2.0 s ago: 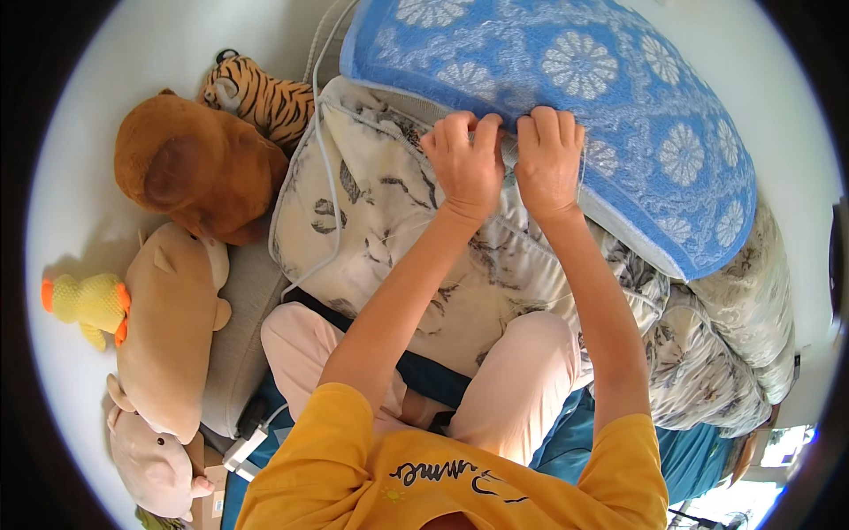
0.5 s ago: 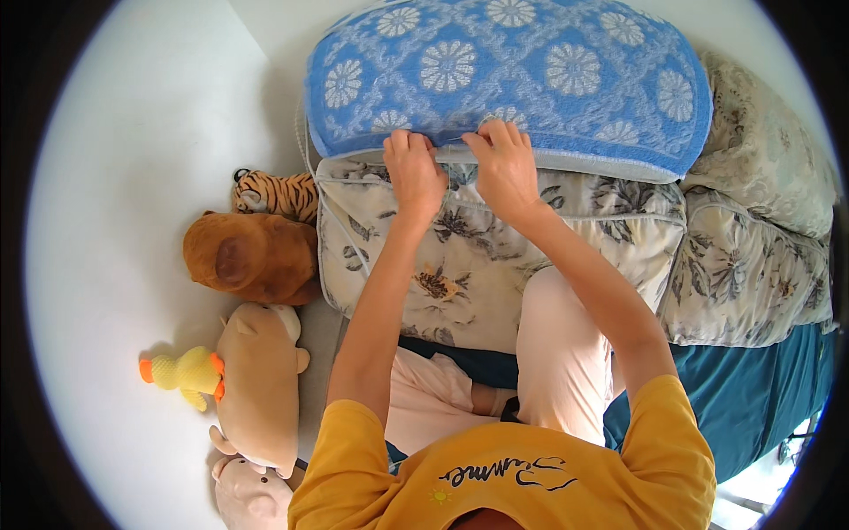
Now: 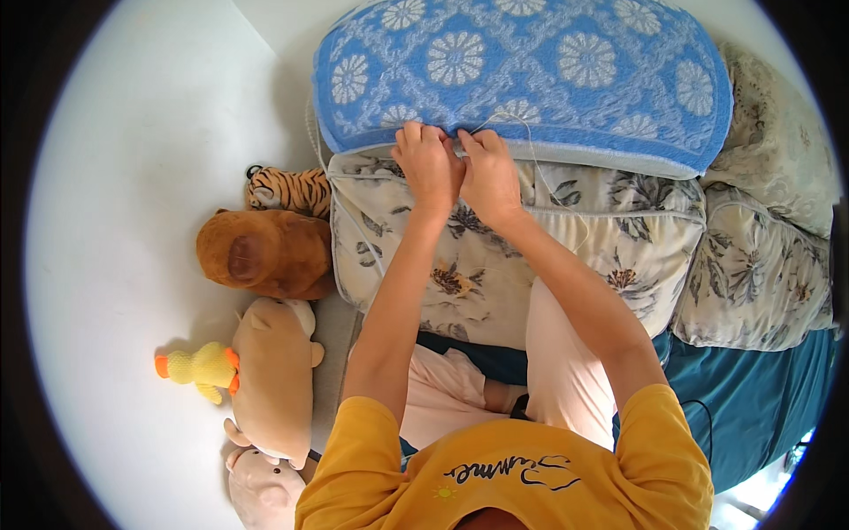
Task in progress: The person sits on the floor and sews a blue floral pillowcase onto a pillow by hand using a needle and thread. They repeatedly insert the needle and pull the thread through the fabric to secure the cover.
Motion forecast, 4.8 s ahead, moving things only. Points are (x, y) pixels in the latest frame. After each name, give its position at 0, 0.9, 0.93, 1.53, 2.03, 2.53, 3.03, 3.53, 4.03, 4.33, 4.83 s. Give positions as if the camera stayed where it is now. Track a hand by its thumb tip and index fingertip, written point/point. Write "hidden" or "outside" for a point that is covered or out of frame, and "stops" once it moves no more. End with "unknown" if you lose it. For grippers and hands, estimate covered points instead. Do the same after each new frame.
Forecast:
needle with white thread: (450, 140) (443, 145) (444, 144) (330, 234) (197, 384) (350, 359) (455, 219) (429, 142) (434, 140) (435, 138) (449, 137)
left hand: (446, 140)/(444, 140) (429, 149)/(435, 149) (428, 150)/(435, 149) (320, 247)/(321, 245) (198, 388)/(198, 385) (334, 367)/(335, 360) (441, 248)/(439, 236) (428, 142)/(416, 154) (425, 131)/(423, 147) (426, 131)/(425, 146) (436, 131)/(434, 143)
right hand: (468, 162)/(460, 138) (510, 180)/(509, 156) (512, 182)/(511, 158) (494, 194)/(492, 185) (369, 278)/(352, 269) (378, 365)/(365, 360) (469, 232)/(461, 224) (475, 140)/(471, 137) (470, 140)/(466, 135) (470, 138)/(467, 135) (462, 136)/(459, 133)

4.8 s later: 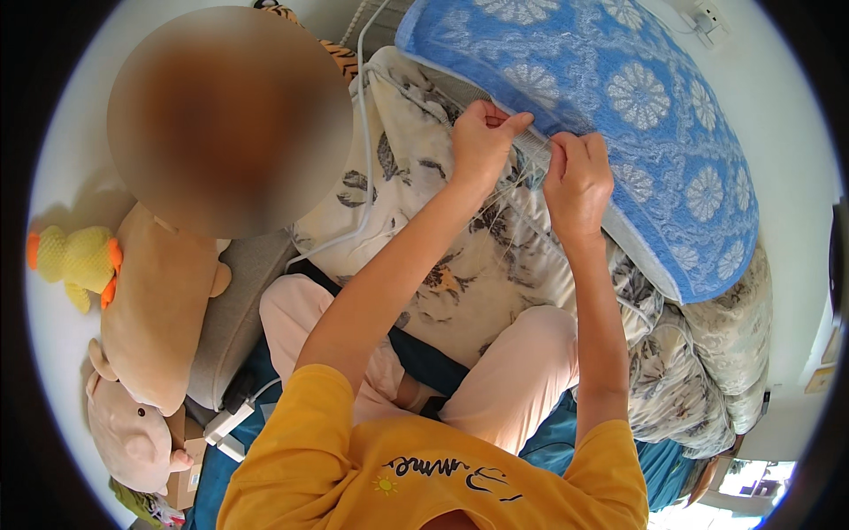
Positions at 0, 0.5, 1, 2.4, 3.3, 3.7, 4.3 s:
needle with white thread: (533, 129) (533, 130) (539, 140) (539, 139) (524, 138) (504, 124) (513, 124)
left hand: (527, 112)/(512, 120) (527, 113)/(517, 121) (531, 118)/(528, 126) (533, 122)/(531, 130) (522, 126)/(514, 131) (502, 115)/(498, 107) (503, 117)/(510, 112)

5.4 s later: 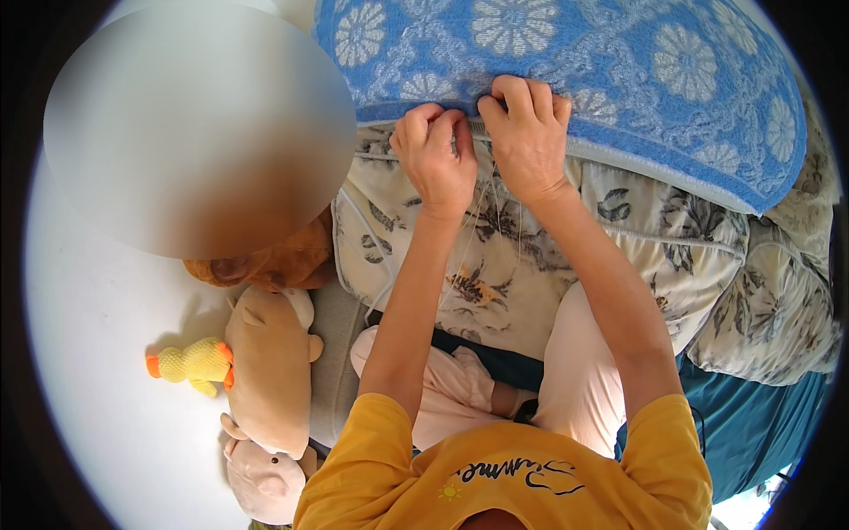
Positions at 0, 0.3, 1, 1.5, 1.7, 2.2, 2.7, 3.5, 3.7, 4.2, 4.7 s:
needle with white thread: (467, 123) (465, 124) (462, 123) (448, 125) (383, 142) (331, 365) (333, 487) (271, 480) (256, 486) (227, 450) (715, 146)
blue floral pillow cover: (564, 69) (566, 69) (564, 73) (584, 70) (591, 69) (598, 65) stops
left hand: (459, 120)/(459, 116) (459, 123)/(458, 118) (455, 122)/(454, 115) (433, 125)/(438, 119) (369, 155)/(375, 146) (311, 367)/(316, 367) (355, 291)/(319, 248) (165, 432)/(170, 406) (167, 476)/(164, 451) (172, 517)/(169, 496) (337, 367)/(353, 325)
right hand: (493, 119)/(493, 114) (492, 124)/(496, 120) (482, 119)/(482, 112) (505, 126)/(499, 108) (507, 151)/(494, 128) (369, 371)/(344, 358) (322, 525)/(310, 526) outside (275, 527)/outside (236, 505)/(242, 513) unknown

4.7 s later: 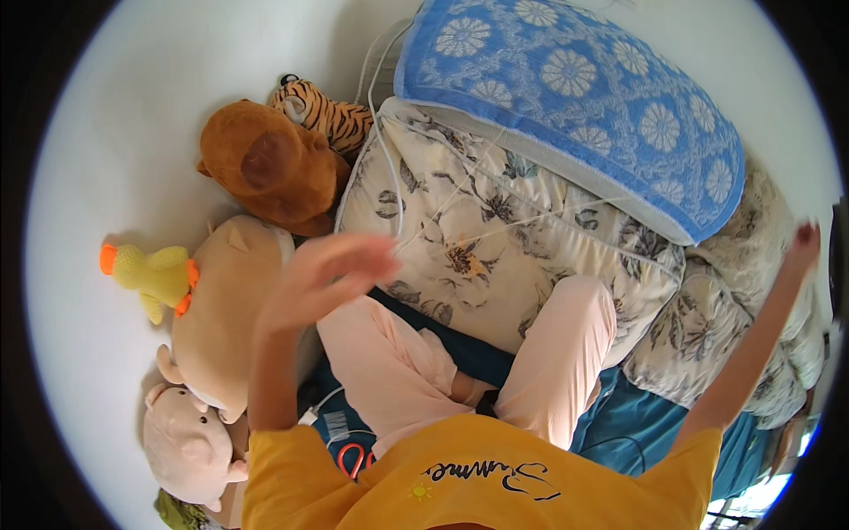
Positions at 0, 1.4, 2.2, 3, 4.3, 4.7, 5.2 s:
needle with white thread: (637, 201) (478, 124) (477, 125) (478, 128) (489, 133) stops
blue floral pillow cover: (590, 106) (523, 83) (522, 85) (520, 84) (525, 87) stops
left hand: (375, 276)/(389, 244) (469, 113)/(469, 124) (467, 115)/(466, 125) (470, 118)/(466, 124) (479, 121)/(481, 131) stops
right hand: (793, 218)/(791, 211) (509, 132)/(507, 128) (508, 134)/(504, 129) (506, 131)/(501, 127) (503, 132)/(497, 127) (511, 133)/(502, 126) (504, 128)/(496, 124)

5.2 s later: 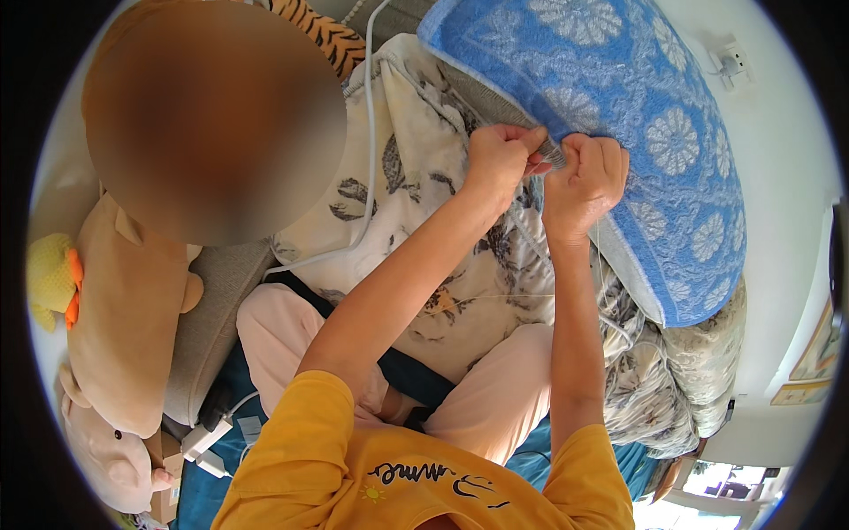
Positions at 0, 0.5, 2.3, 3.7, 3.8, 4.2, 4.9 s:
needle with white thread: (548, 146) (543, 144) (529, 133) (525, 125) stops
blue floral pillow cover: (627, 126) (621, 121) (627, 153) (633, 162) (633, 162) (629, 158) (622, 154)
left hand: (543, 128)/(538, 141) (541, 128)/(532, 138) (520, 117)/(532, 118) (510, 117)/(530, 114) (511, 116)/(529, 114) stops
right hand: (572, 154)/(568, 146) (579, 155)/(579, 132) (544, 193)/(583, 163) (543, 176)/(575, 150) (544, 170)/(570, 148) (547, 161)/(556, 159) (547, 140)/(559, 140)

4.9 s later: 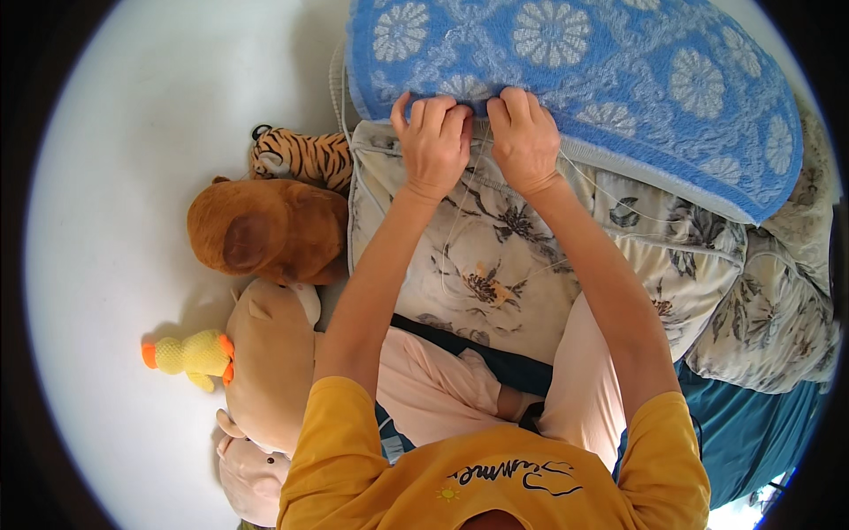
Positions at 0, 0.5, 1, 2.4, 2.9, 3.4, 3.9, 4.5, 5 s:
needle with white thread: (475, 122) (468, 117) (460, 121) (449, 126) (443, 131) (350, 183) (308, 388) (293, 434) (311, 526)
blue floral pillow cover: (581, 77) (589, 79) (604, 82) (608, 72) (610, 72) (614, 71) (602, 71) stops
left hand: (463, 119)/(464, 113) (460, 122)/(459, 112) (441, 123)/(448, 121) (429, 138)/(439, 128) (424, 145)/(435, 130) (332, 206)/(336, 196) (299, 405)/(301, 401) (268, 409)/(254, 389) (290, 245)/(299, 213)
right hand: (495, 121)/(497, 116) (485, 124)/(486, 117) (492, 132)/(489, 110) (510, 172)/(502, 135) (497, 162)/(489, 136) (509, 166)/(500, 144) (337, 382)/(320, 374) (304, 454)/(305, 450) outside

